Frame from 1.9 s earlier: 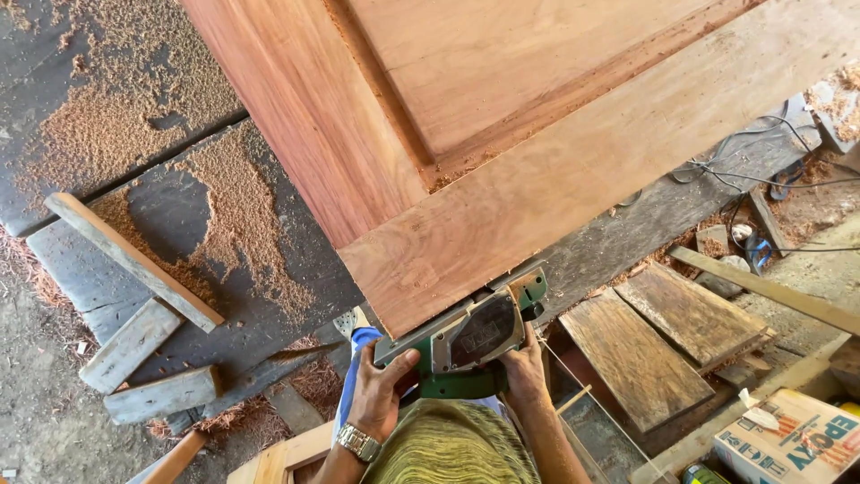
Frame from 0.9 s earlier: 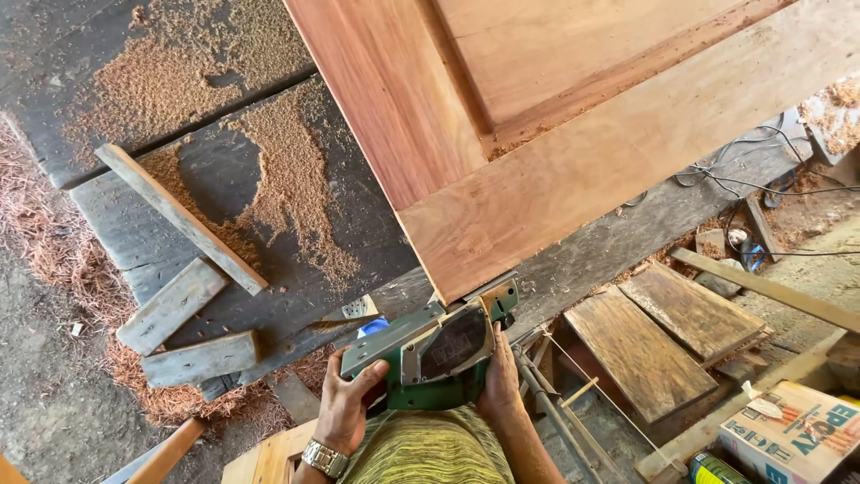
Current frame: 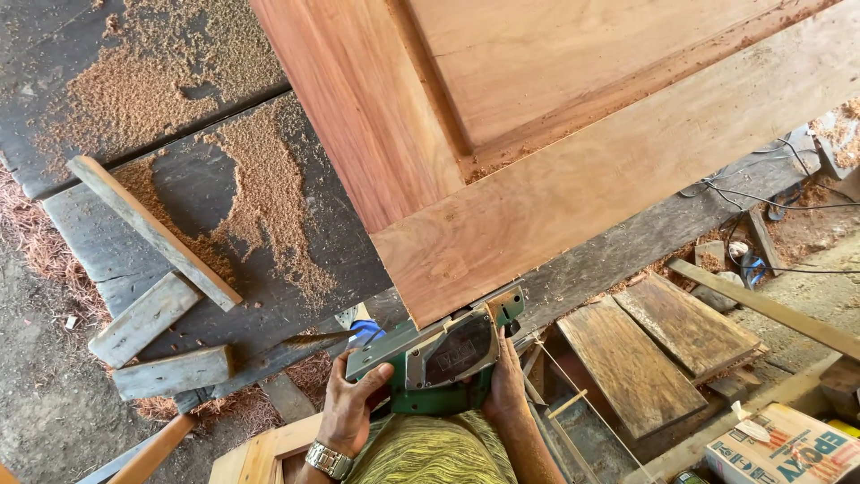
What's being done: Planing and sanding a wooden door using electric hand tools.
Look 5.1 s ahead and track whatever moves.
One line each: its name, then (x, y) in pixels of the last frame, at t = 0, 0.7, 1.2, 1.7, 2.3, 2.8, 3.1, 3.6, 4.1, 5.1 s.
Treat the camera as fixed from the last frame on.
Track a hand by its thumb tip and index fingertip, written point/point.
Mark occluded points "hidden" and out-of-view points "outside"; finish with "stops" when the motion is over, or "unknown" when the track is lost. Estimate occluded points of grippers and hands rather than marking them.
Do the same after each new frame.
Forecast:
green electric hand planer: (441, 360) (473, 341) (488, 330) (456, 361) (415, 374) (437, 355) (459, 344) (483, 334) (453, 359) (439, 363)
left hand: (383, 369)/(362, 345) (421, 348)/(392, 326) (441, 335)/(408, 312) (402, 373)/(378, 345) (355, 388)/(336, 361) (378, 365)/(359, 340) (404, 351)/(378, 330) (431, 342)/(399, 318) (401, 373)/(376, 342) (382, 372)/(361, 347)
right hand: (503, 331)/(489, 325) (533, 313)/(516, 306) (547, 305)/(528, 302) (516, 329)/(489, 328) (477, 340)/(457, 341) (496, 326)/(473, 328) (518, 314)/(495, 312) (538, 302)/(515, 305) (516, 325)/(492, 327) (500, 330)/(478, 334)

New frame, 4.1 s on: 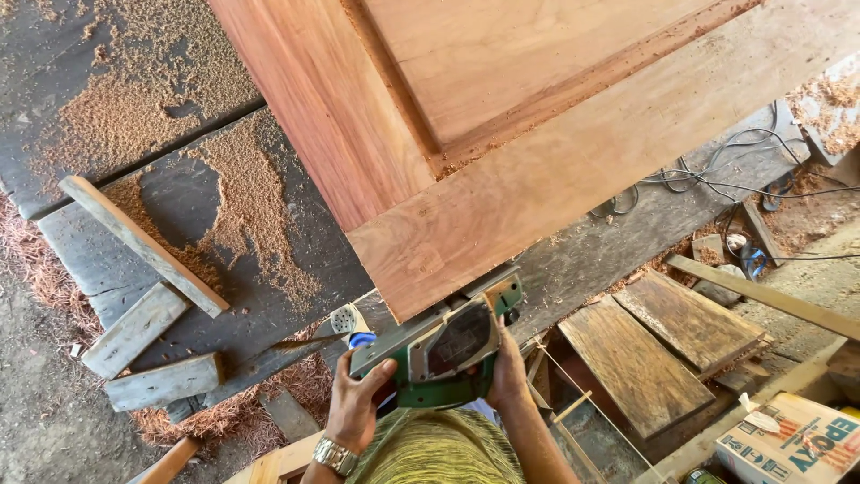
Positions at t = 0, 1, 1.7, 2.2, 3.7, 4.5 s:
green electric hand planer: (442, 354) (429, 358) (479, 321) (418, 362) (478, 327) (448, 364)
left hand: (390, 368)/(367, 342) (370, 368)/(352, 347) (427, 333)/(392, 319) (362, 378)/(340, 356) (427, 335)/(395, 321) (395, 373)/(369, 355)
right hand: (503, 316)/(480, 320) (488, 322)/(467, 328) (534, 292)/(511, 303) (478, 327)/(453, 336) (531, 293)/(510, 305) (508, 326)/(485, 335)

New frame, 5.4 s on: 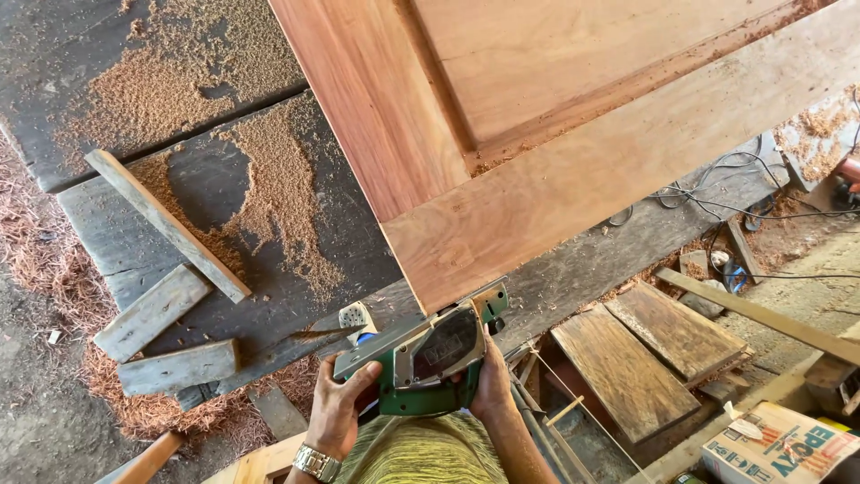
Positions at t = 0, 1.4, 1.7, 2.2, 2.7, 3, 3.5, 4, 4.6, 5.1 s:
green electric hand planer: (427, 359) (514, 326) (487, 367) (425, 386) (383, 404) (381, 400) (385, 396) (408, 387) (430, 376) (444, 362)
left hand: (371, 369)/(350, 351) (472, 329)/(430, 312) (448, 371)/(419, 352) (370, 402)/(349, 380) (323, 420)/(305, 392) (318, 417)/(303, 389) (323, 413)/(308, 385) (350, 402)/(332, 377) (374, 387)/(351, 368) (392, 369)/(367, 352)
right hand: (485, 329)/(461, 332) (565, 304)/(541, 315) (544, 345)/(520, 348) (484, 355)/(464, 364) (448, 368)/(427, 367) (444, 367)/(423, 370) (447, 363)/(425, 361) (469, 355)/(449, 355) (485, 346)/(467, 346) (499, 333)/(482, 336)

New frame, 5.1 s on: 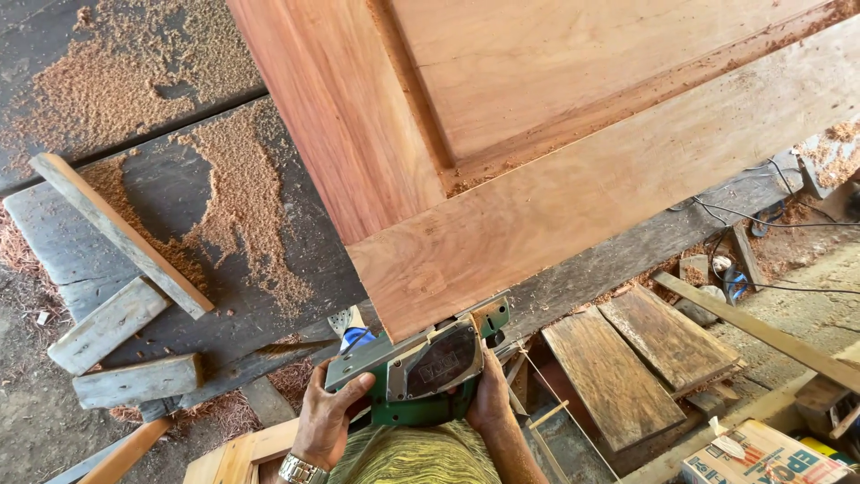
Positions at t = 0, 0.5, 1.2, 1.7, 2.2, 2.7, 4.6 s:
green electric hand planer: (423, 371) (439, 357) (484, 328) (537, 334) (482, 298) (300, 307) (139, 184)
left hand: (365, 379)/(344, 355) (390, 359)/(362, 341) (450, 329)/(429, 315) (484, 331)/(477, 322) (383, 353)/(423, 343) (180, 420)/(179, 397) outside/(156, 471)
right hand: (483, 341)/(465, 344) (503, 325)/(484, 326) (555, 298)/(533, 303) (615, 340)/(589, 331) (478, 427)/(504, 378) (256, 374)/(278, 349) (339, 348)/(333, 335)

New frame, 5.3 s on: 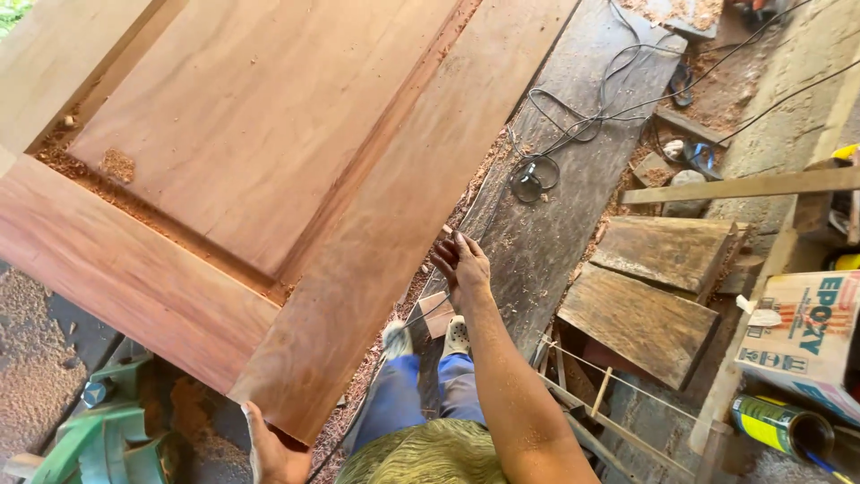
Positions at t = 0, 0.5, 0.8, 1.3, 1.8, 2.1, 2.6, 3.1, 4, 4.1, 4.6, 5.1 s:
green electric hand planer: (110, 433) (110, 433) (110, 433) (110, 433) (110, 433) (110, 433) (114, 475) outside outside outside (404, 479) (390, 479)
wooden panel door: (262, 155) (243, 164) (269, 164) (282, 157) (299, 113) (284, 155) stops
right hand: (458, 233)/(452, 229) (439, 229)/(432, 231) (434, 227)/(422, 228) (453, 243)/(441, 249) (453, 330)/(457, 341) (306, 470)/(320, 477) outside outside outside outside outside/(394, 468) outside/(377, 462)

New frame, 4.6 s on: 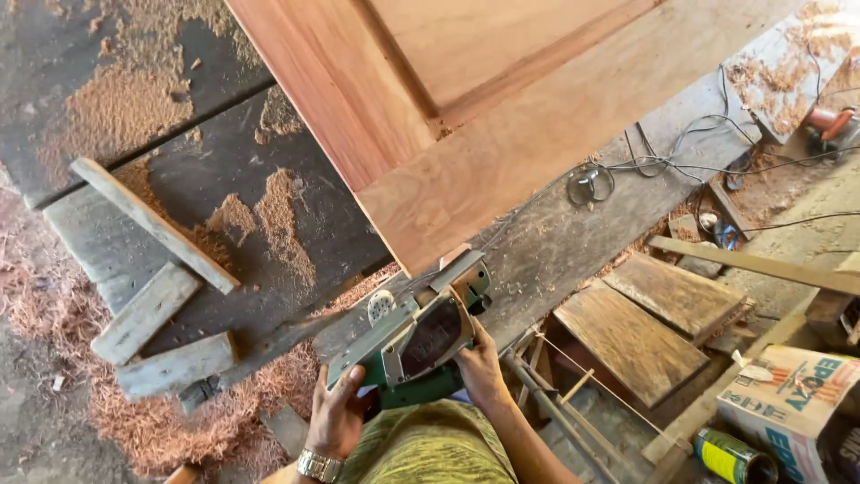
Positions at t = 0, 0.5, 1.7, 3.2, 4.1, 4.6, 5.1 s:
left hand: (353, 371)/(332, 357) (339, 355)/(324, 344) (336, 354)/(319, 348) (354, 351)/(345, 341) (354, 374)/(331, 360) (340, 371)/(318, 361) (339, 360)/(318, 350)
right hand: (448, 340)/(450, 313) (459, 327)/(446, 297) (459, 313)/(445, 303) (486, 324)/(474, 310) (490, 320)/(468, 316) (467, 318)/(451, 321) (467, 313)/(451, 319)

